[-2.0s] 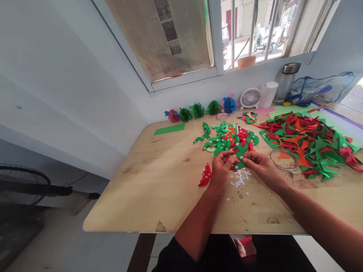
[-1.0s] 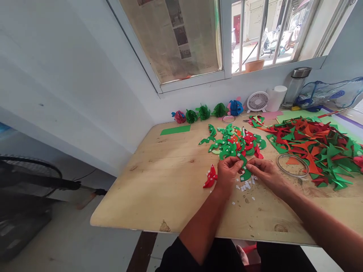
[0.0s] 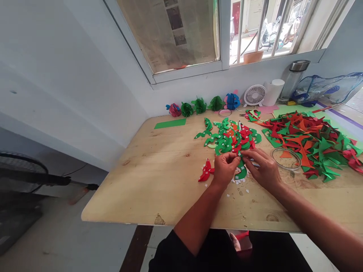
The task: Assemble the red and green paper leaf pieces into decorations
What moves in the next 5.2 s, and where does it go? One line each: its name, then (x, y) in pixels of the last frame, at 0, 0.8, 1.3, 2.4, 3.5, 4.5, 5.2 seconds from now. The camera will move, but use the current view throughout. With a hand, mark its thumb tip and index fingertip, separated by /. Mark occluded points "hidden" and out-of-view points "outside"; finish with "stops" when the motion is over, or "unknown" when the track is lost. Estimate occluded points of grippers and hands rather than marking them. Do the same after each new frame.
green paper leaf piece: (241, 168) (242, 168) (242, 169) (236, 161) (245, 150) stops
left hand: (242, 158)/(242, 160) (243, 161)/(246, 162) (244, 162)/(246, 164) (233, 150)/(232, 151) (241, 158)/(242, 160) stops
right hand: (244, 159)/(240, 156) (245, 159)/(239, 158) (246, 159)/(242, 159) (240, 161)/(239, 165) (243, 159)/(245, 165) (244, 158)/(246, 165) (245, 158)/(247, 163)

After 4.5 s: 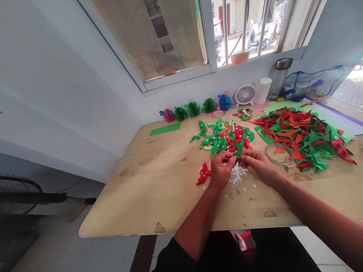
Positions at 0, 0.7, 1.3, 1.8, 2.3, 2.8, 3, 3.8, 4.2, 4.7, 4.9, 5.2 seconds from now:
green paper leaf piece: (239, 150) (240, 150) (240, 150) (239, 150) (234, 153) (233, 153) (233, 152) (233, 155) stops
right hand: (238, 157)/(241, 163) (239, 157)/(242, 162) (238, 156)/(241, 161) (239, 158)/(241, 161) (239, 156)/(238, 157) stops

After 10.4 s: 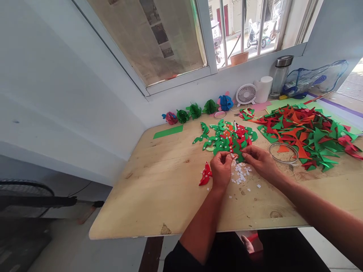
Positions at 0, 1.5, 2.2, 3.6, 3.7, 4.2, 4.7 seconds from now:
green paper leaf piece: (238, 152) (242, 146) (240, 147) (241, 148) stops

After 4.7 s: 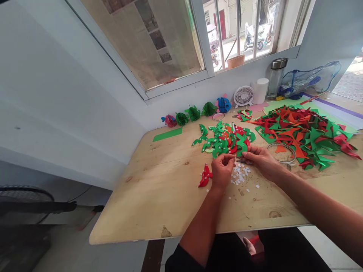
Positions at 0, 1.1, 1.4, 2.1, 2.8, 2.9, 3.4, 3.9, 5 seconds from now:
green paper leaf piece: (241, 147) (237, 149) (238, 148) (236, 154) (234, 160) (235, 160) (235, 157) (231, 171) (194, 169)
left hand: (235, 158)/(236, 158) (239, 159)/(236, 161) (238, 158)/(236, 159) (233, 157)/(233, 154) (230, 154)/(230, 148) (232, 155)/(230, 148) (223, 154)/(222, 143) (225, 168)/(221, 166) (194, 166)/(194, 164)
right hand: (242, 154)/(243, 156) (238, 159)/(238, 162) unknown

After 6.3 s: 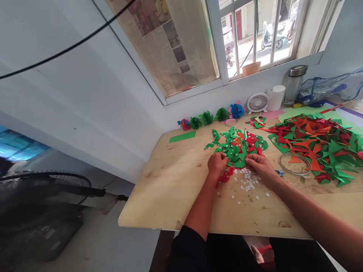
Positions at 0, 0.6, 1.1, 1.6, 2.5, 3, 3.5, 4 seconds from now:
green paper leaf piece: (240, 159) (241, 158) (239, 159) (238, 162) (240, 170) stops
left hand: (226, 159)/(226, 160) (219, 157)/(218, 159) (235, 165)/(236, 167) (236, 165)/(234, 158) (236, 170)/(237, 163) (234, 172)/(238, 166) (234, 173)/(237, 166) (235, 172)/(233, 167)
right hand: (243, 159)/(245, 162) (244, 159)/(245, 162) (243, 164)/(243, 167) (241, 164)/(242, 167) (242, 167)/(242, 171) (242, 169)/(241, 172) stops

